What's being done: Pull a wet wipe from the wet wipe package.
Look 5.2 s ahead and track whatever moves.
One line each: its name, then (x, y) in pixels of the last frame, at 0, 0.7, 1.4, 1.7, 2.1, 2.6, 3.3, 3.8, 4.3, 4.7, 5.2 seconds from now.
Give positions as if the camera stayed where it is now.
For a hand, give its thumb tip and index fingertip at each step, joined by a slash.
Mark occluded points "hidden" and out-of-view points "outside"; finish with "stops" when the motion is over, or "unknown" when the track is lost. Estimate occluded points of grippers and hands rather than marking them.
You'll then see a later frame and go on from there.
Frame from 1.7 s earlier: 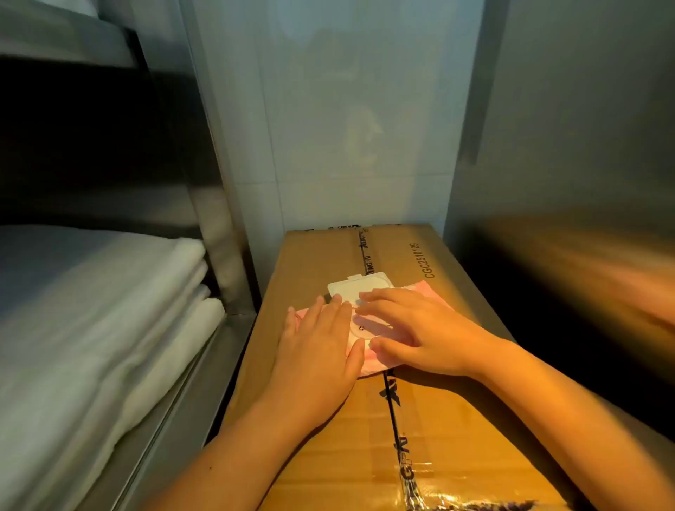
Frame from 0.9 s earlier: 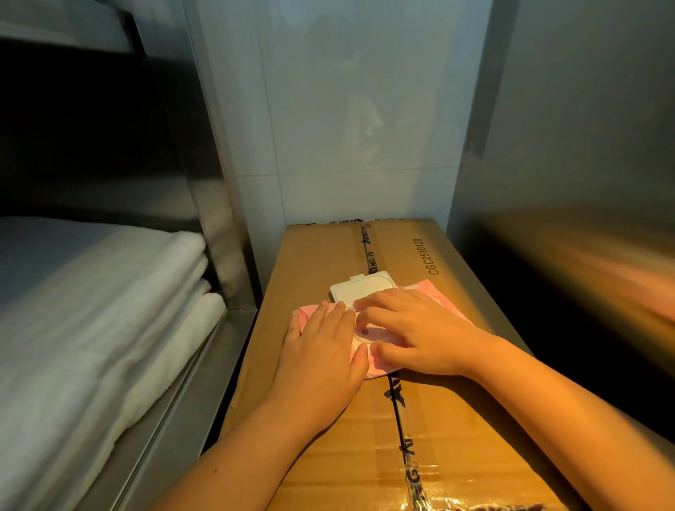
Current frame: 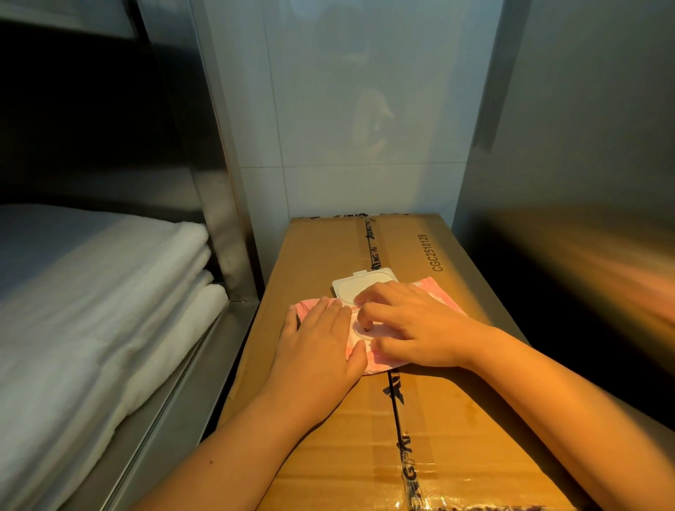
left hand: (362, 329)/(355, 289) (360, 329)/(352, 288) (359, 329)/(354, 290) (360, 328)/(354, 291) (362, 328)/(361, 290) (380, 323)/(390, 303) (388, 311)/(395, 314) (378, 317)/(389, 309) (374, 296)/(386, 300) (384, 297)/(392, 293) (370, 282)/(376, 285)
right hand: (364, 341)/(360, 333) (364, 332)/(355, 331) (350, 324)/(355, 322) (350, 320)/(356, 319) (384, 297)/(387, 302) (405, 281)/(406, 291) (405, 281)/(407, 291) stops

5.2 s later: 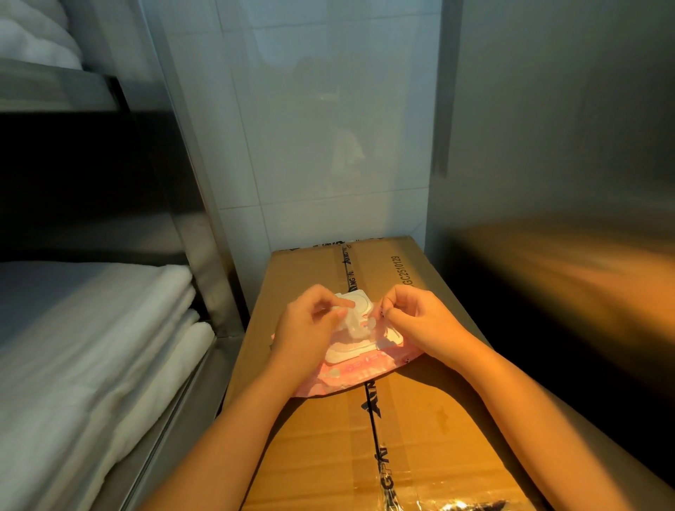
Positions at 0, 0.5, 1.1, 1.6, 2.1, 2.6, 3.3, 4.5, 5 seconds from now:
white wet wipe: (359, 319) (339, 310) (330, 309) (330, 311) (334, 309) (345, 301) (316, 335) hidden hidden
left hand: (342, 305)/(347, 307) (318, 292)/(321, 287) (309, 291)/(311, 286) (311, 292)/(312, 288) (313, 292)/(314, 287) (328, 293)/(329, 282) (304, 320)/(315, 312) unknown
right hand: (378, 302)/(378, 315) (366, 310)/(367, 319) (347, 343)/(330, 347) (345, 347)/(329, 349) (347, 312)/(356, 291) (362, 278)/(364, 287) (311, 295)/(310, 303) unknown

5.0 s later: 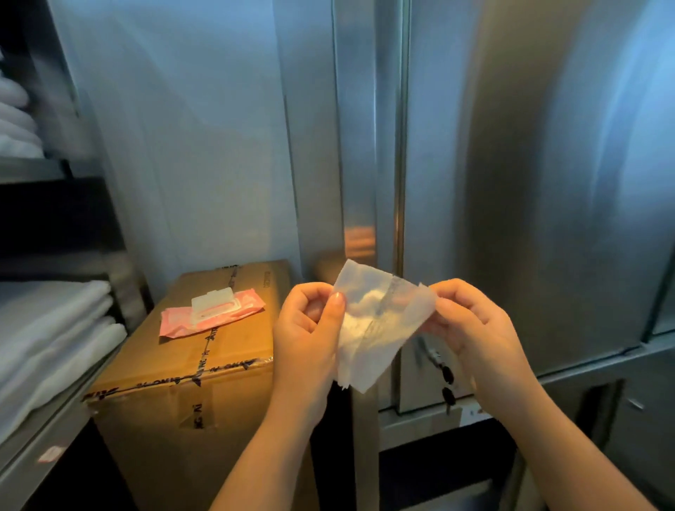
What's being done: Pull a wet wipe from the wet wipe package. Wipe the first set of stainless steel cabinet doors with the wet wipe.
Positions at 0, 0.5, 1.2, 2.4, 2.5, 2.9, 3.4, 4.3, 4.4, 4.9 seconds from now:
white wet wipe: (377, 319) (446, 287) (505, 213) outside outside outside outside outside outside outside
left hand: (341, 290)/(341, 290) (408, 259)/(406, 258) (437, 203)/(445, 204) (386, 13)/outside outside outside outside outside outside outside
right hand: (428, 303)/(408, 304) (457, 297)/(443, 274) (515, 182)/(508, 189) outside outside outside outside outside outside outside

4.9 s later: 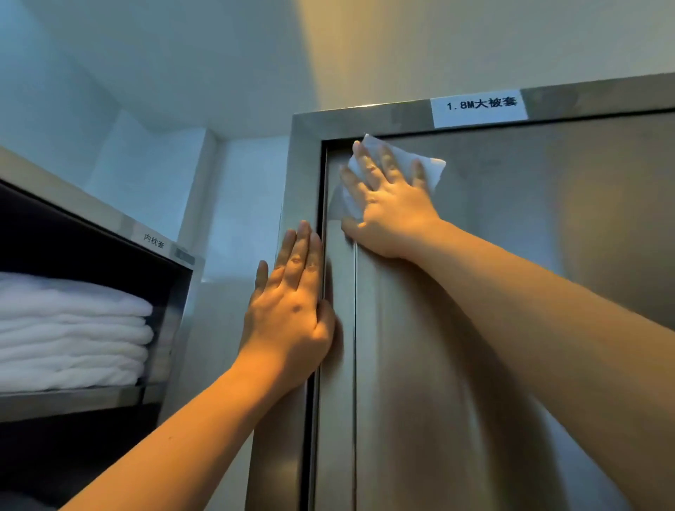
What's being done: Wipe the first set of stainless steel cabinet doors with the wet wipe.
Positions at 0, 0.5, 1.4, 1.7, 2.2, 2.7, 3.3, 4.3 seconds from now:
white wet wipe: (387, 177) (392, 194) (406, 346) (404, 419) outside outside outside outside
left hand: (323, 293)/(313, 223) (323, 301)/(311, 234) (314, 413)/(304, 341) (309, 477)/(298, 395) outside/(285, 477) outside outside outside
right hand: (343, 211)/(343, 157) (346, 218)/(346, 174) (346, 381)/(352, 313) (342, 455)/(350, 375) outside outside/(362, 498) outside/(360, 501) outside

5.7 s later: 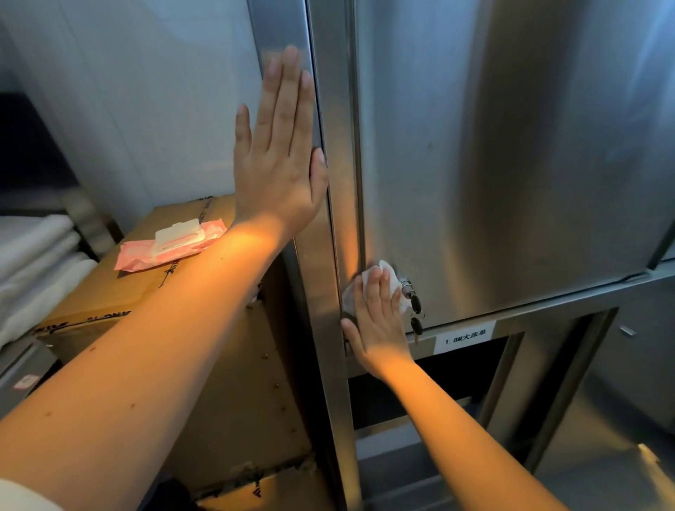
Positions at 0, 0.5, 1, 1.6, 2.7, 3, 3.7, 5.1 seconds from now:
white wet wipe: (376, 291) (382, 241) (384, 45) outside outside outside outside outside
left hand: (317, 141)/(294, 69) (313, 143)/(297, 73) (298, 22)/outside outside outside outside outside outside
right hand: (348, 309)/(369, 269) (341, 267)/(367, 216) (324, 87)/(344, 2) outside outside unknown

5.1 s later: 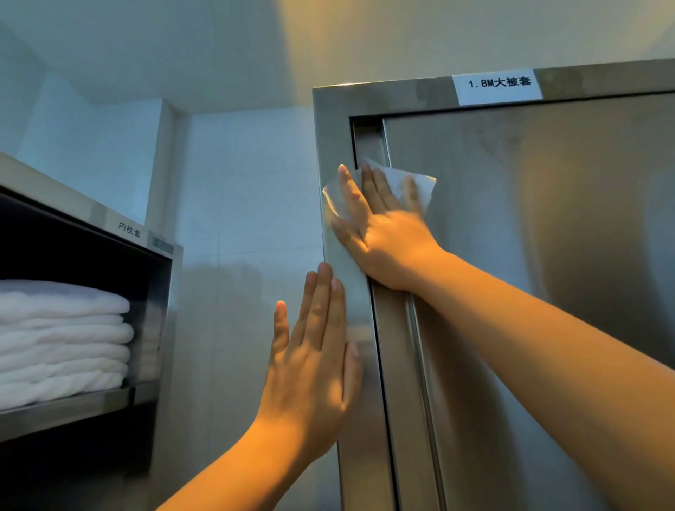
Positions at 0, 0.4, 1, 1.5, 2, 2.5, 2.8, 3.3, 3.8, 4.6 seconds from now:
white wet wipe: (380, 195) (379, 201) (398, 312) (407, 363) (416, 452) outside outside outside outside outside
left hand: (346, 338)/(332, 280) (350, 359)/(331, 298) (347, 440)/(335, 364) (345, 491)/(335, 410) outside/(337, 471) outside outside outside outside outside
right hand: (335, 218)/(343, 164) (337, 220)/(343, 170) (348, 343)/(360, 281) (353, 393)/(361, 332) (363, 492)/(374, 415) outside outside outside outside outside

